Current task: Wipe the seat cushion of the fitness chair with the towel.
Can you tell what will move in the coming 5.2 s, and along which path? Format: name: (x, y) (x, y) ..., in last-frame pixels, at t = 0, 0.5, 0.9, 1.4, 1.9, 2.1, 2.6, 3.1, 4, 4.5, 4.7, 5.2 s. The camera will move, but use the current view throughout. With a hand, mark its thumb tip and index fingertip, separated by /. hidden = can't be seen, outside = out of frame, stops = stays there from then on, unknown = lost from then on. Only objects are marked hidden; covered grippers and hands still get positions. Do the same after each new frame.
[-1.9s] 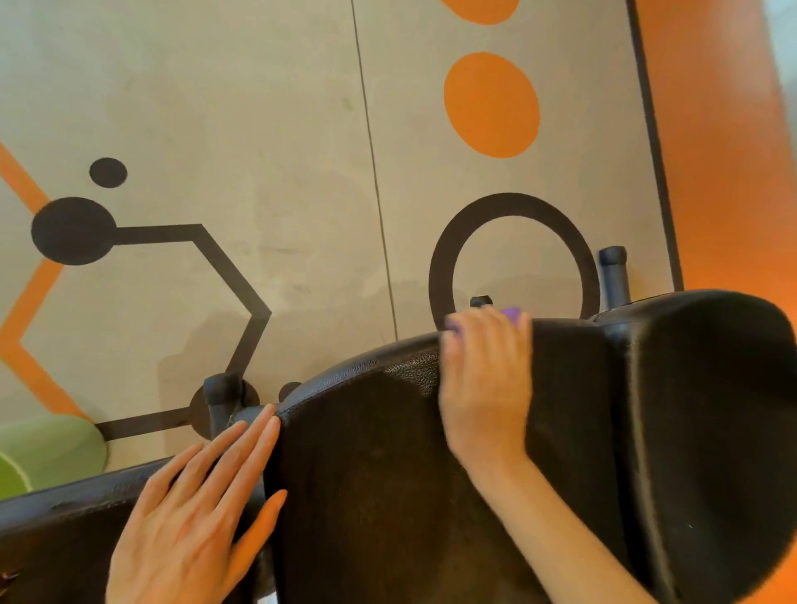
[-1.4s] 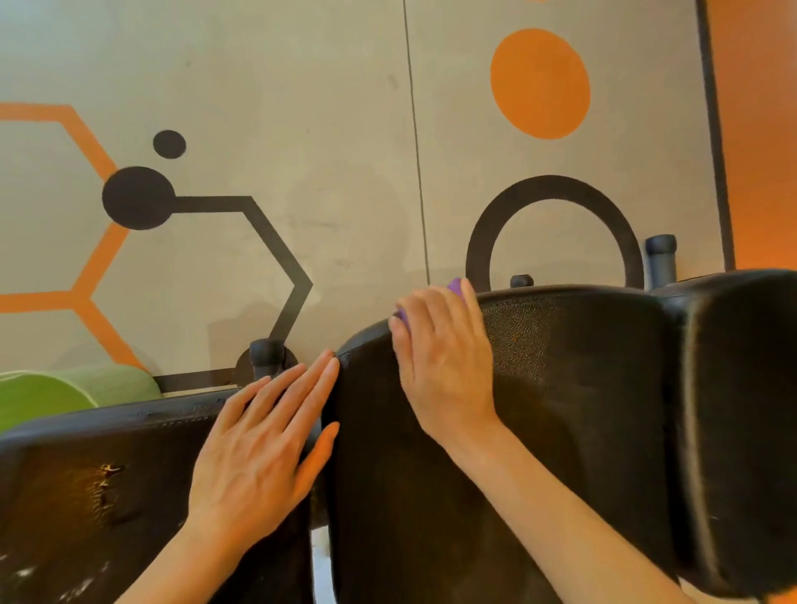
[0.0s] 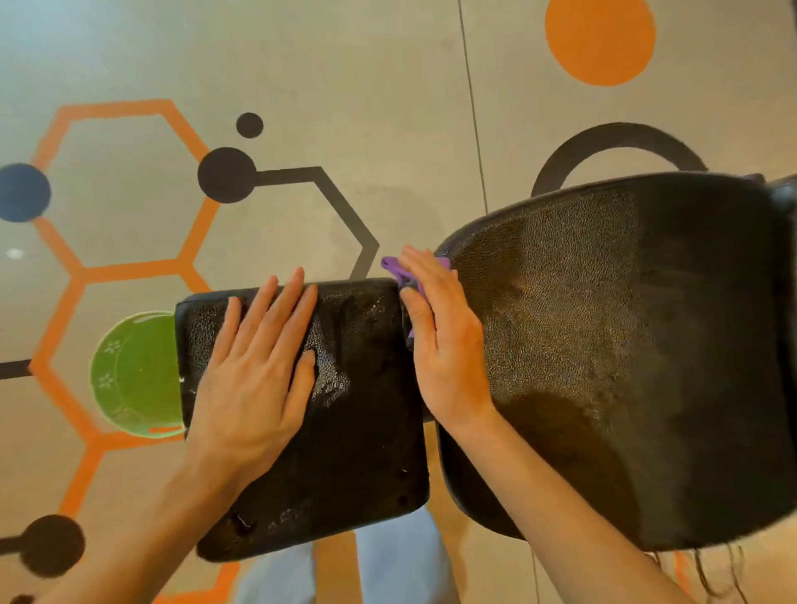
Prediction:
purple towel with black trim: (415, 279) (401, 364) (402, 387) (382, 328) (360, 295) (359, 404) (325, 302) (354, 327) (391, 462) (402, 403) (402, 380) (414, 436)
left hand: (314, 348)/(309, 286) (303, 376)/(297, 308) (303, 377)/(297, 309) (302, 377)/(294, 309) (290, 380)/(282, 312) (262, 392)/(252, 323) (261, 392)/(251, 324) (265, 390)/(254, 320) (289, 398)/(295, 331) (287, 397)/(296, 332) (288, 398)/(295, 331) (286, 404)/(299, 338)
right hand: (408, 288)/(401, 254) (374, 394)/(391, 345) (375, 418)/(389, 364) (353, 354)/(364, 303) (329, 319)/(343, 268) (330, 434)/(338, 378) (290, 329)/(309, 274) (321, 352)/(348, 300) (354, 489)/(384, 436) (367, 417)/(407, 371) (375, 405)/(416, 364) (389, 448)/(435, 424)

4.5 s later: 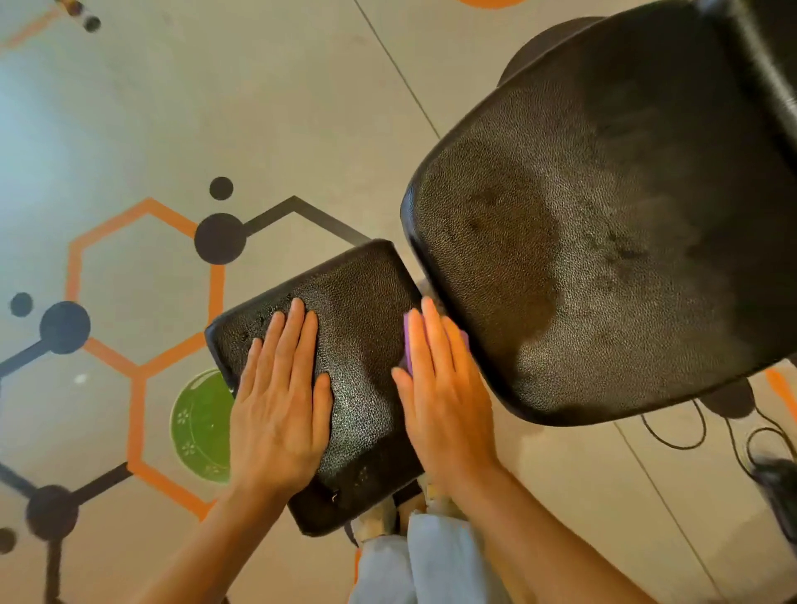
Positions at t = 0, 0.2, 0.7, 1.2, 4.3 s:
purple towel with black trim: (426, 341) (417, 321) (449, 367) (436, 423) (407, 481)
left hand: (322, 373)/(308, 316) (323, 373)/(307, 316) (323, 378)/(313, 320) (325, 388)/(343, 331) (330, 458)/(380, 438)
right hand: (400, 366)/(419, 313) (402, 352)/(424, 302) (431, 385)/(465, 350) (394, 421)/(440, 394) (390, 486)/(437, 455)

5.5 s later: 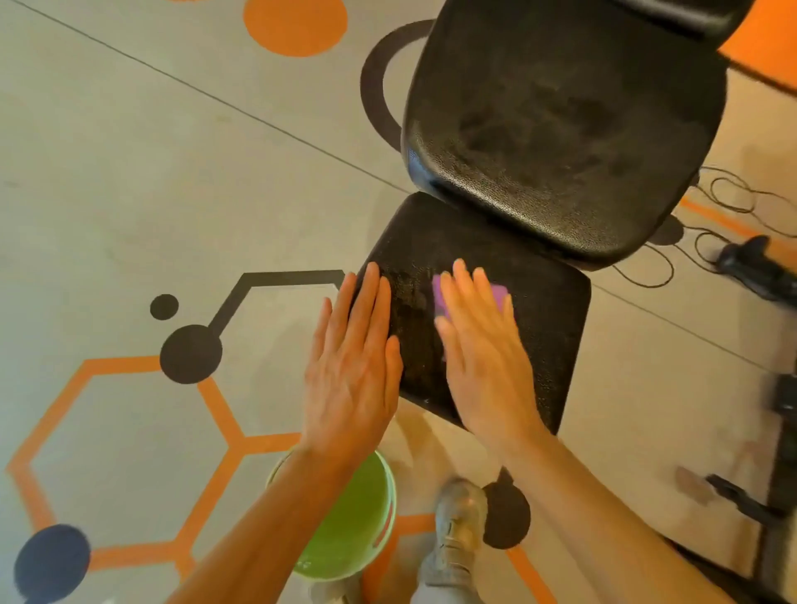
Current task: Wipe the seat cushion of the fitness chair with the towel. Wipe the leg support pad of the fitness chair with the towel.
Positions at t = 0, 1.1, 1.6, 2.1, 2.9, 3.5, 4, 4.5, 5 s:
purple towel with black trim: (467, 299) (379, 271) (390, 206) (343, 260) (322, 318) (420, 362) (423, 376) (385, 376) (449, 398)
left hand: (390, 331)/(378, 279) (334, 333)/(313, 286) (324, 336)/(299, 297) (324, 338)/(293, 300) (329, 375)/(314, 331) (321, 377)/(304, 326) (312, 390)/(313, 328) (339, 396)/(312, 348) (374, 387)/(350, 342)
right hand: (448, 310)/(452, 264) (371, 287)/(358, 241) (386, 213)/(378, 187) (342, 276)/(335, 285) (315, 326)/(307, 326) (453, 404)/(369, 362) (440, 398)/(382, 367) (393, 403)/(353, 366) (456, 430)/(425, 390)

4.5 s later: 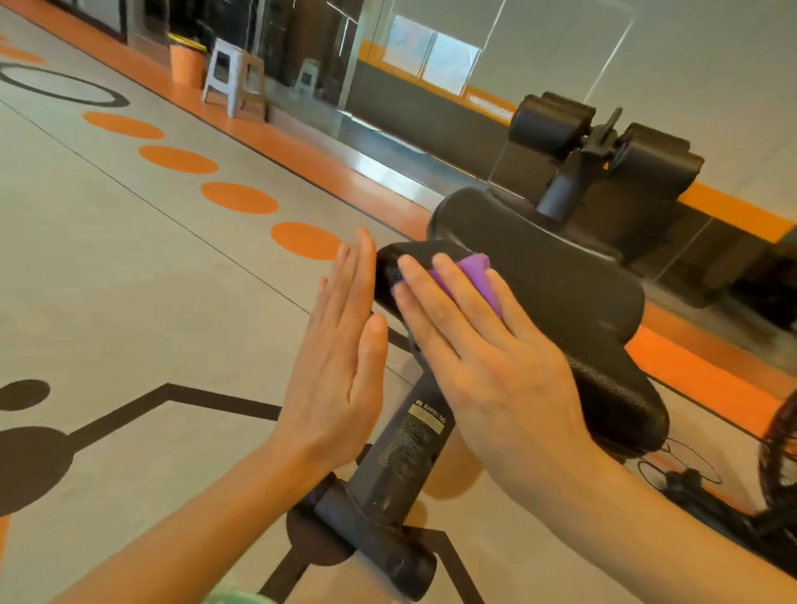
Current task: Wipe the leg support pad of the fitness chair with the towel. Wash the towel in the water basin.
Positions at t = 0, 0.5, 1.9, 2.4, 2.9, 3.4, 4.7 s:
purple towel with black trim: (456, 284) (528, 333) (651, 454) (592, 477) outside outside outside
left hand: (386, 309)/(376, 235) (421, 335)/(416, 250) (442, 323)/(422, 239) (448, 368)/(452, 282) (686, 321)/(583, 245) outside (476, 516)/outside
right hand: (448, 351)/(415, 274) (533, 406)/(496, 326) (603, 501)/(619, 433) (574, 566)/(558, 450) outside/(749, 354) (791, 414)/outside (489, 515)/outside

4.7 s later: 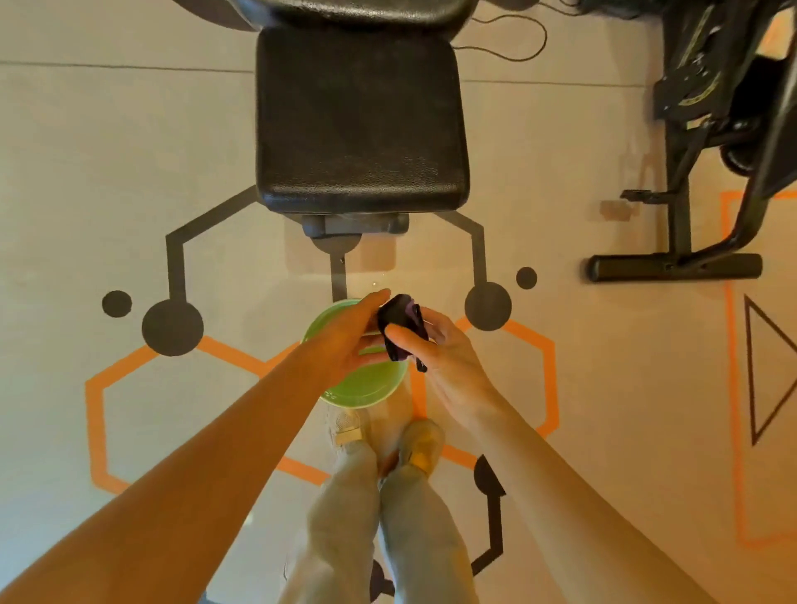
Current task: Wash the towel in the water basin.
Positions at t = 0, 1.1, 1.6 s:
left hand: (391, 297)/(406, 312) (355, 303)/(362, 303) (354, 320)/(375, 314)
right hand: (387, 326)/(402, 314) (445, 337)/(439, 339) (442, 362)/(424, 346)

